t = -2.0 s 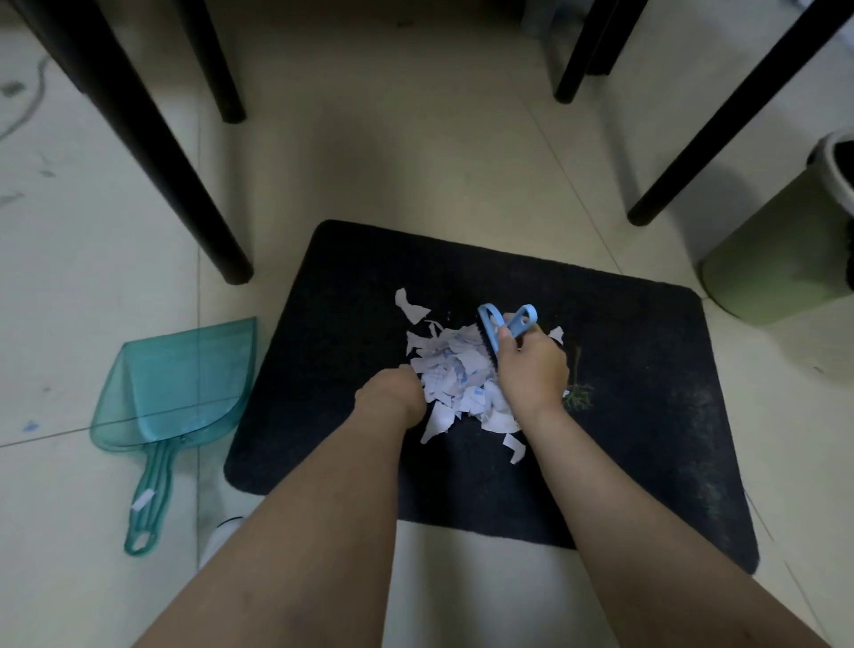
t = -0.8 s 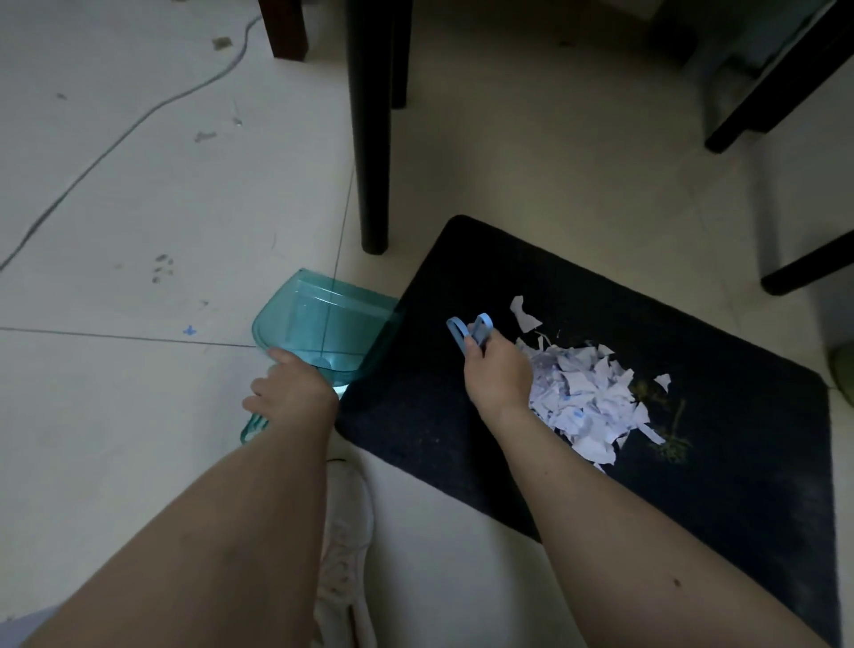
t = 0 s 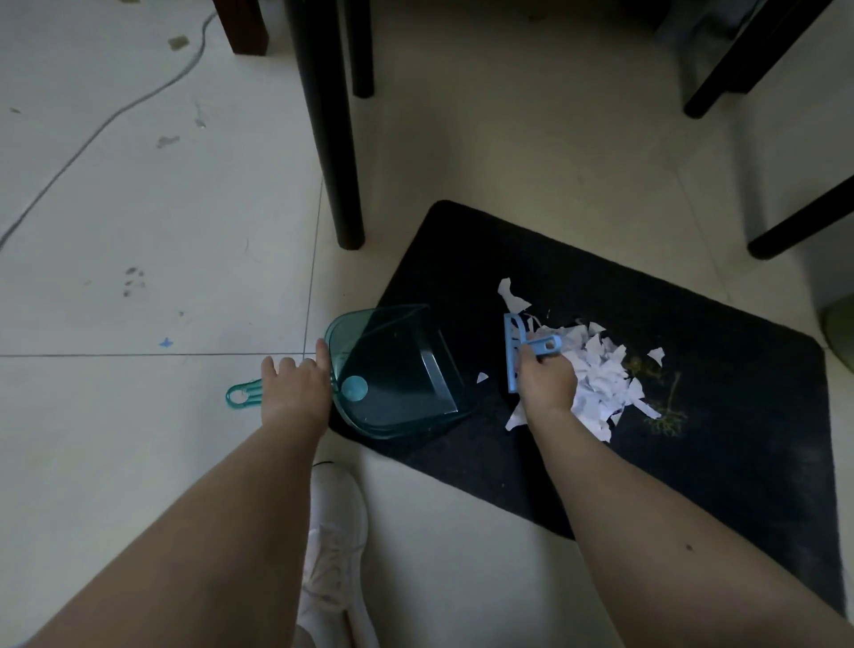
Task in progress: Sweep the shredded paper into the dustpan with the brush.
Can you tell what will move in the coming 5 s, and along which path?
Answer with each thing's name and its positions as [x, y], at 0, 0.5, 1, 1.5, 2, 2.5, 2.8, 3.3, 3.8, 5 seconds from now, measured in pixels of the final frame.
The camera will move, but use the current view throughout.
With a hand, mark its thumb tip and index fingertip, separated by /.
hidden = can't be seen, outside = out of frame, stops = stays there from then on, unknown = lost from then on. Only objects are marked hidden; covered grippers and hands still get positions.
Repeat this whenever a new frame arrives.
translucent teal dustpan: [390, 374] [391, 375] [393, 375] [427, 397] [444, 398] [451, 392] [450, 391] [454, 389] [458, 383] [497, 337]
small blue hand brush: [523, 349] [485, 351] [475, 350] [580, 340] [577, 351] [575, 350] [507, 364] [534, 344] [534, 331] [605, 287]
pile of shredded white paper: [588, 374] [588, 374] [588, 374] [588, 374] [557, 375] [539, 377] [521, 379] [501, 379] [475, 377] [501, 337]
left hand: [308, 390]/[318, 330] [319, 395]/[319, 335] [320, 397]/[319, 338] [347, 404]/[360, 340] [365, 409]/[378, 347] [377, 408]/[388, 342] [381, 406]/[392, 341] [385, 407]/[394, 339] [390, 394]/[399, 331] [407, 390]/[409, 375]
right hand: [527, 345]/[518, 362] [487, 343]/[485, 353] [478, 347]/[474, 346] [589, 335]/[584, 330] [582, 350]/[578, 360] [581, 351]/[576, 354] [515, 359]/[511, 373] [533, 345]/[532, 358] [533, 330]/[532, 346] [624, 285]/[615, 277]

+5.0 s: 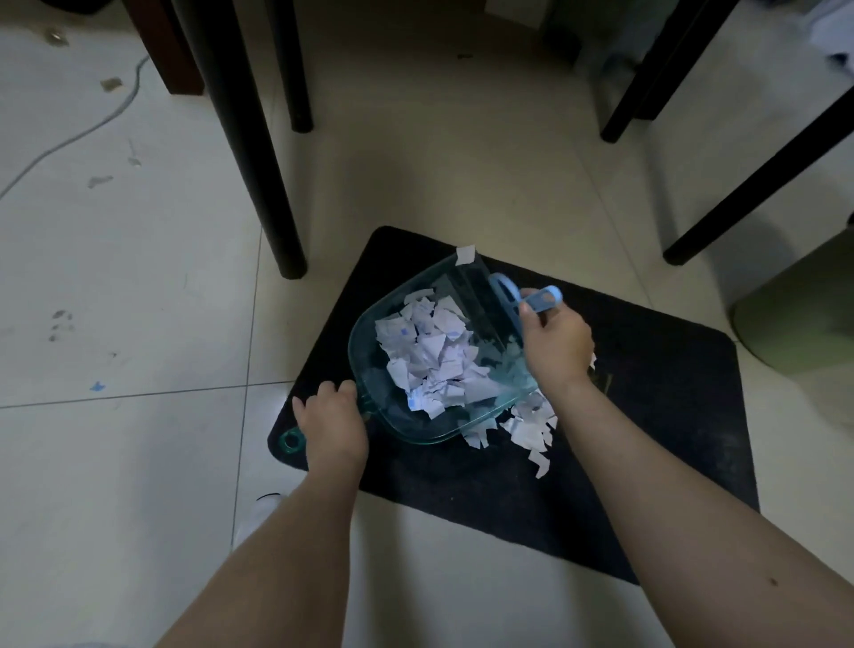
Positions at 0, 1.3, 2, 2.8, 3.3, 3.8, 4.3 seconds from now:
translucent teal dustpan: [435, 354] [429, 382] [362, 416] [399, 423] [400, 423] [400, 423] [403, 411]
small blue hand brush: [519, 301] [516, 298] [524, 354] [523, 368] [522, 375] [498, 363] [480, 371]
pile of shredded white paper: [432, 354] [423, 387] [355, 417] [394, 427] [395, 426] [405, 421] [407, 409]
left hand: [347, 413]/[349, 398] [337, 422]/[342, 407] [272, 415]/[282, 408] [320, 420]/[320, 416] [321, 420]/[320, 418] [322, 422]/[321, 418] [324, 415]/[323, 415]
right hand: [534, 298]/[528, 291] [525, 297]/[519, 293] [533, 350]/[532, 372] [524, 373]/[525, 386] [525, 378]/[523, 389] [504, 361]/[500, 375] [484, 361]/[486, 383]

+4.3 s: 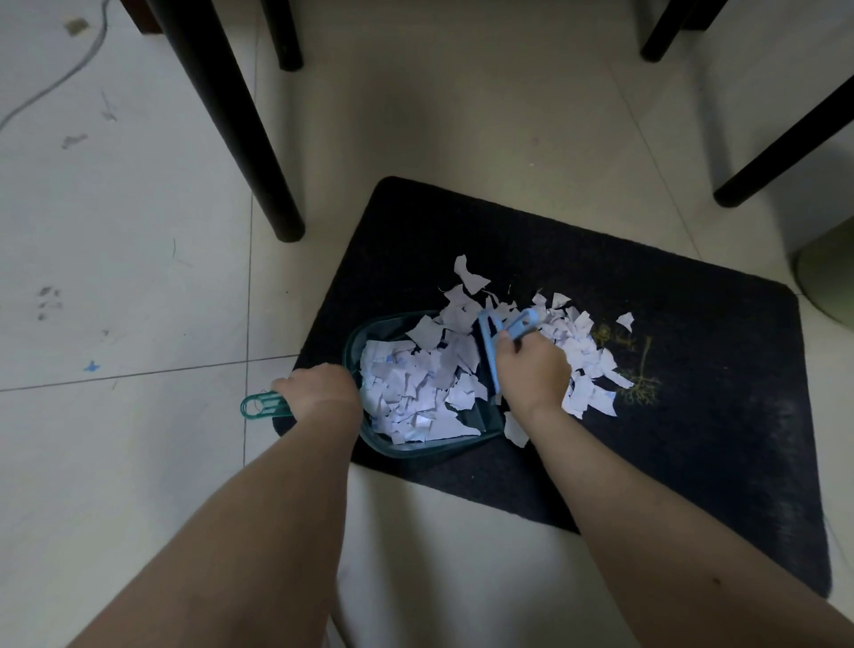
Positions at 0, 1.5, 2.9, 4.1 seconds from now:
translucent teal dustpan: [416, 386] [397, 341] [457, 358] [465, 328]
small blue hand brush: [502, 341] [442, 291] [528, 308] [614, 250]
pile of shredded white paper: [419, 386] [399, 345] [459, 359] [467, 327]
left hand: [329, 393]/[329, 392] [321, 359]/[312, 355] [379, 361]/[370, 359] [383, 385]/[379, 376]
right hand: [506, 330]/[509, 354] [451, 286]/[458, 308] [539, 301]/[536, 323] [624, 242]/[615, 265]

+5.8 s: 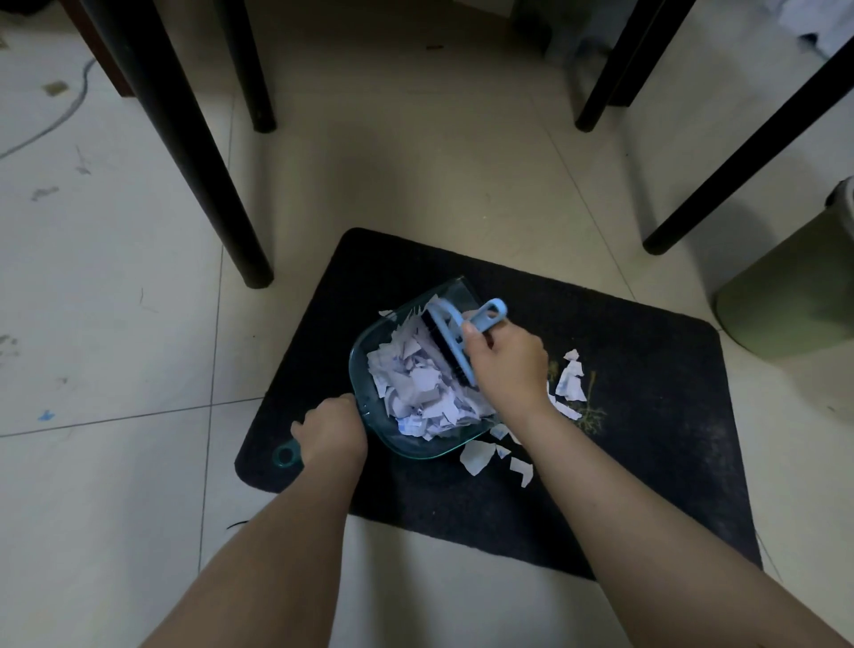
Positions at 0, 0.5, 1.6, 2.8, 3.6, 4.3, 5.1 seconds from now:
translucent teal dustpan: [427, 374] [434, 370] [407, 370] [334, 367] [364, 373] [375, 373] [360, 382]
small blue hand brush: [459, 333] [515, 305] [520, 327] [404, 297] [474, 313] [437, 341] [465, 332]
pile of shredded white paper: [419, 378] [426, 370] [403, 374] [328, 369] [360, 376] [373, 375] [358, 384]
left hand: [348, 425]/[348, 414] [347, 416]/[348, 407] [329, 425]/[323, 419] [257, 395]/[248, 391] [291, 395]/[280, 393] [301, 394]/[288, 393] [282, 407]/[271, 403]
right hand: [470, 319]/[470, 339] [526, 302]/[524, 312] [530, 319]/[523, 322] [409, 285]/[415, 301] [480, 308]/[482, 319] [443, 333]/[443, 352] [471, 320]/[470, 331]

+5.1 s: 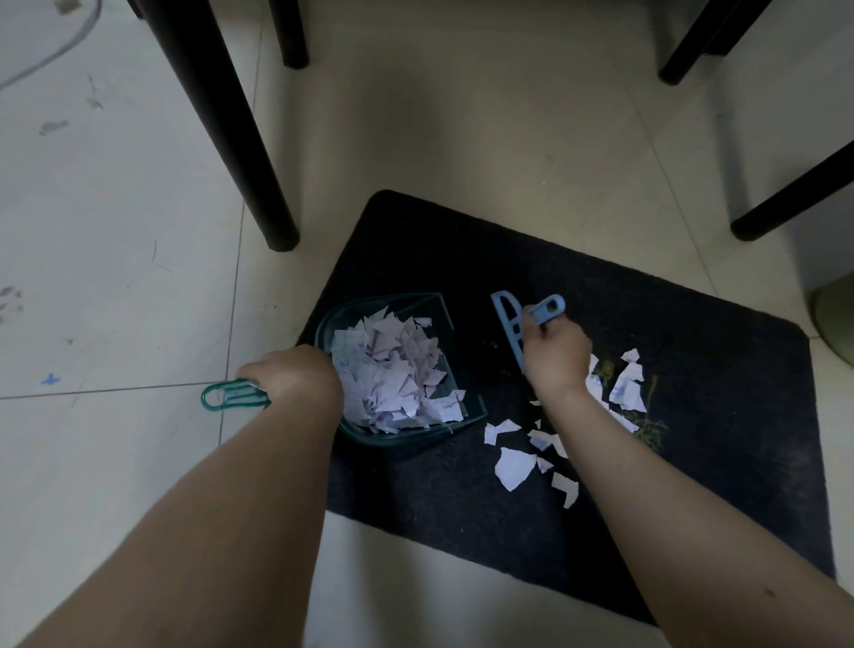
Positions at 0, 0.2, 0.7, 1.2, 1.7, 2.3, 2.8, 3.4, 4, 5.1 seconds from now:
translucent teal dustpan: [392, 370] [393, 369] [438, 358] [452, 357] [468, 359] [474, 360] [488, 357] [512, 361] [513, 362] [501, 362]
small blue hand brush: [520, 322] [472, 342] [604, 314] [608, 312] [609, 323] [611, 325] [621, 324] [630, 355] [595, 346] [592, 345]
pile of shredded white paper: [390, 373] [392, 372] [437, 360] [452, 358] [468, 360] [473, 361] [487, 358] [512, 363] [510, 363] [498, 364]
left hand: [304, 394]/[291, 386] [304, 396]/[291, 382] [368, 355]/[354, 352] [372, 374]/[356, 358] [387, 371]/[373, 362] [398, 368]/[380, 363] [415, 368]/[394, 359] [438, 369]/[416, 356] [439, 370]/[417, 357] [426, 368]/[403, 355]
right hand: [531, 309]/[526, 321] [483, 336]/[477, 342] [616, 310]/[614, 322] [621, 307]/[611, 326] [623, 315]/[613, 329] [625, 321]/[617, 331] [638, 314]/[629, 310] [641, 350]/[633, 362] [611, 336]/[600, 345] [603, 336]/[596, 357]

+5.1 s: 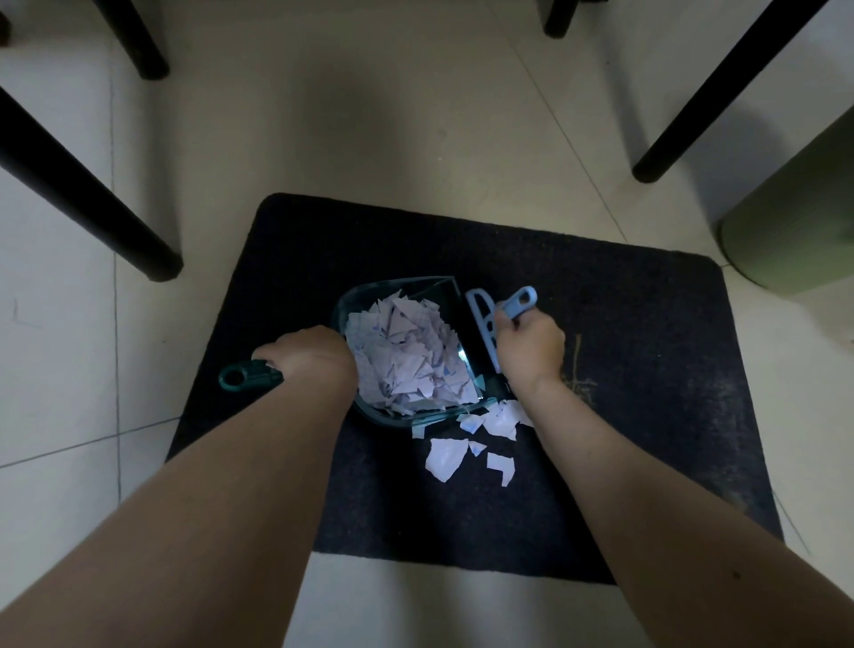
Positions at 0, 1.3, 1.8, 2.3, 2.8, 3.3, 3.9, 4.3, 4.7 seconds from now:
translucent teal dustpan: [410, 353] [341, 405] [313, 476] [304, 492] [318, 479] [329, 473] [344, 466] [366, 459] [386, 452]
small blue hand brush: [494, 318] [487, 338] [495, 400] [481, 408] [438, 423] [416, 434] [427, 413] [578, 383] [537, 378]
pile of shredded white paper: [407, 355] [339, 407] [313, 479] [306, 493] [323, 480] [333, 473] [346, 468] [369, 459] [389, 452]
left hand: [328, 376]/[304, 367] [198, 463]/[207, 452] [178, 527]/[184, 519] [184, 544]/[191, 527] [204, 519]/[206, 500] [221, 513]/[216, 499] [236, 509]/[229, 490] [263, 497]/[255, 474] [290, 485]/[279, 463]
right hand: [502, 307]/[501, 329] [502, 326]/[486, 325] [505, 380]/[505, 415] [489, 396]/[491, 420] [448, 407]/[449, 440] [426, 418]/[428, 446] [440, 398]/[441, 437] [582, 384]/[579, 400] [547, 371]/[542, 397]

